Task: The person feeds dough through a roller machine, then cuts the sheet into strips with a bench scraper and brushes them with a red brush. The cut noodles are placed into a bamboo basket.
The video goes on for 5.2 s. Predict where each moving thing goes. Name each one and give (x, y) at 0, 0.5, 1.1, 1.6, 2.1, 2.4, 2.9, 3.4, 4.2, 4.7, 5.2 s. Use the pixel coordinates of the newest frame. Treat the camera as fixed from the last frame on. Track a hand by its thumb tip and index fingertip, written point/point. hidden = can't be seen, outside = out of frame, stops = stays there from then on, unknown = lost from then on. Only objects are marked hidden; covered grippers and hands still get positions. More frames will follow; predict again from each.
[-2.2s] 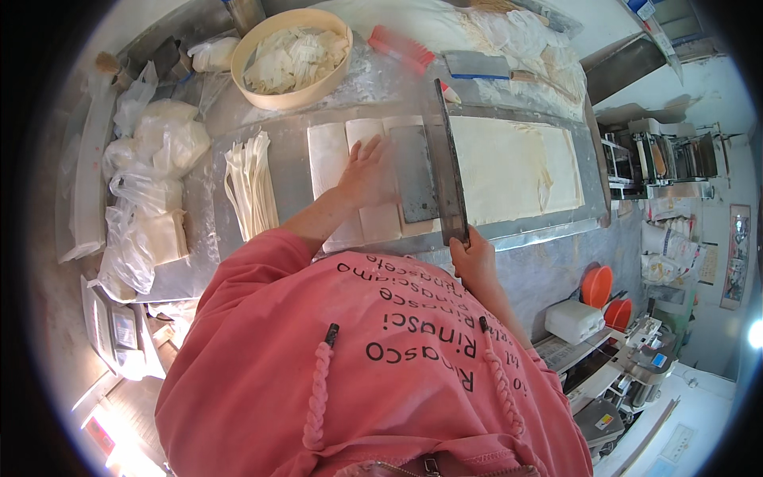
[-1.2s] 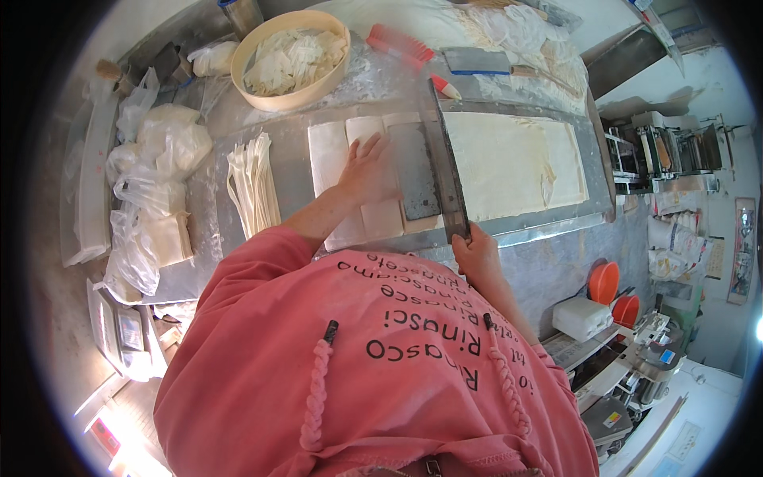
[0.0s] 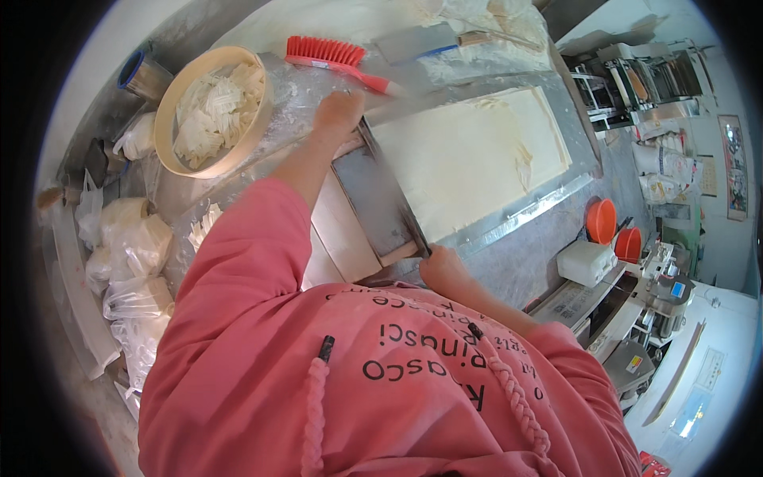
long dark knife: (395, 188) (463, 311) (582, 118) (575, 115) stops
flat rectangular metal plate: (371, 200) (371, 200) (372, 201) (438, 175) (476, 166) stops
bundle of dough strips: (205, 227) (205, 227) (205, 227) (205, 227) (205, 227) (224, 255) (236, 262) (232, 97) (301, 96) (284, 122) (262, 123)
round bamboo sieve basket: (213, 112) (213, 112) (213, 112) (213, 112) (213, 112) (213, 112) (217, 109) (233, 103) (311, 110) (250, 163) (219, 185)
left hand: (356, 94)/(344, 103) (462, 255)/(464, 224) (382, 202)/(341, 176) (425, 176)/(419, 195) (301, 264)/(287, 271) (247, 259)/(211, 275) (236, 255)/(228, 251) (165, 150)/(158, 145) (138, 239)/(149, 218) (116, 228)/(138, 198) (173, 218)/(179, 197)
right hand: (426, 260)/(427, 256) (488, 378)/(491, 380) (586, 178)/(593, 168) (514, 125)/(499, 116) (461, 115)/(455, 94) (365, 121)/(355, 104) (272, 95)/(283, 99) (305, 66)/(304, 62) (373, 77)/(365, 77) (370, 124)/(366, 123) (346, 154)/(350, 140)

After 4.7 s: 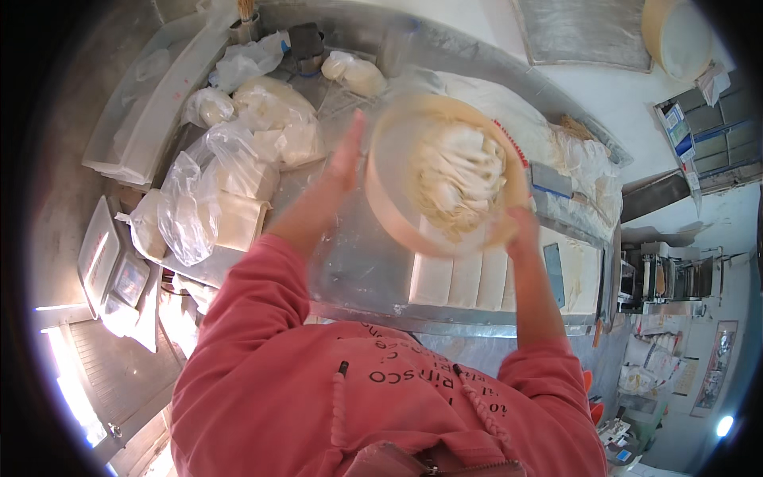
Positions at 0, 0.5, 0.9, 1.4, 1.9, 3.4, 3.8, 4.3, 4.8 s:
bundle of dough strips: (465, 169) (483, 162) (439, 192) (414, 182) (400, 141) hidden hidden hidden hidden
round bamboo sieve basket: (447, 175) (456, 170) (445, 191) (423, 181) (406, 142) (418, 138) stops
red hand brush: (514, 144) (514, 144) (514, 144) (514, 144) (514, 144) (505, 160) (512, 141) (406, 203) (412, 200)
wide thin piece of dough: hidden hidden hidden hidden hidden (392, 169) (367, 218) (348, 244) (350, 243)
left hand: (340, 100)/(353, 106) (378, 151)/(382, 143) (373, 167)/(378, 160) (358, 169)/(362, 164) (347, 139)/(350, 135) (372, 177)/(368, 185) (345, 261)/(344, 269) (321, 284)/(327, 291) (325, 277)/(329, 284)
right hand: (523, 213)/(515, 210) (510, 220)/(508, 214) (498, 230)/(497, 221) (484, 212)/(483, 202) (451, 167)/(456, 157) (519, 181)/(528, 180) (517, 188)/(521, 187) (426, 267)/(419, 246) (418, 261)/(415, 234)

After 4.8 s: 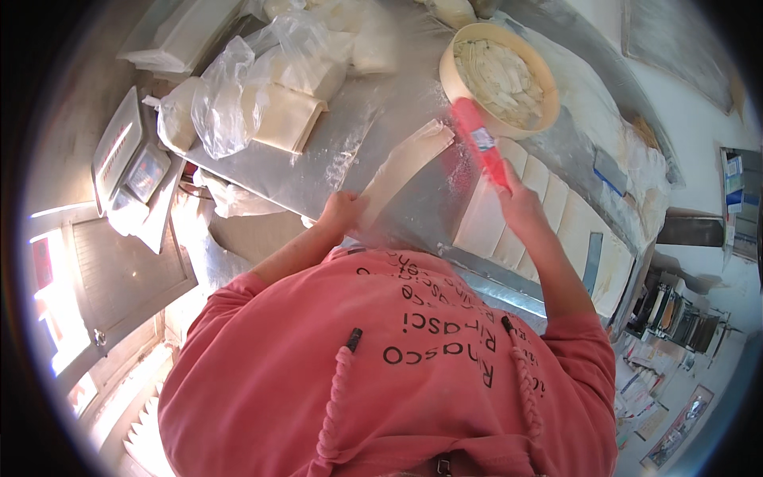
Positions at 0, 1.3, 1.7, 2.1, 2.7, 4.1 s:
red hand brush: (482, 141) (500, 186) (481, 149) (462, 183) (451, 197) (502, 176)
wide thin piece of dough: (402, 168) (407, 151) (405, 169) (404, 166) (408, 164) (416, 154)
left hand: (366, 198)/(368, 206) (377, 161)/(371, 155) (360, 195)/(358, 185) (366, 186)/(358, 177) (365, 183)/(359, 178) (396, 205)/(404, 191)
right hand: (476, 205)/(478, 176) (534, 251)/(528, 217) (492, 205)/(497, 180) (497, 224)/(501, 195) (480, 241)/(484, 212) (519, 226)/(525, 198)

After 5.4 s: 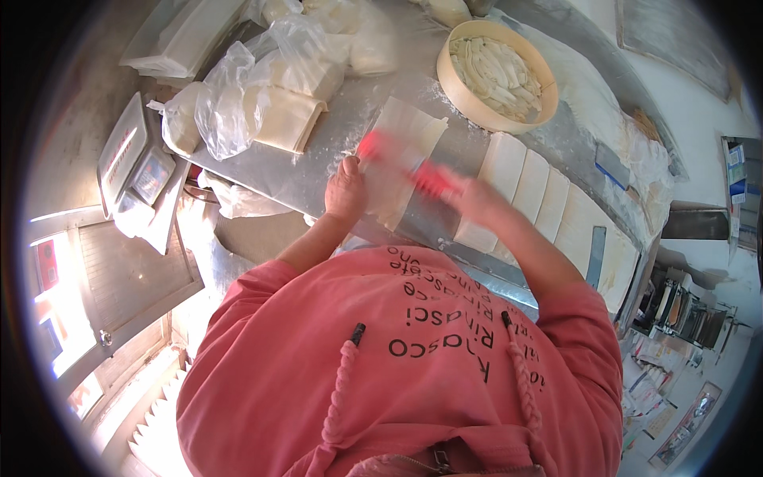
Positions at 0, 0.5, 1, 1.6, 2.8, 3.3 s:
red hand brush: (414, 169) (470, 131) (439, 202) (489, 145) (472, 164) (434, 177)
wide thin piece of dough: (397, 159) (400, 158) (427, 170) (426, 176) (415, 172) (412, 170)
left hand: (361, 176)/(355, 161) (378, 164)/(371, 154) (393, 224)/(399, 213) (380, 218)/(390, 208) (398, 233)/(405, 223) (387, 225)/(395, 209)
right hand: (458, 176)/(457, 151) (497, 181)/(504, 156) (484, 213)/(481, 187) (524, 201)/(515, 175) (527, 203)/(517, 187) (486, 193)/(479, 171)

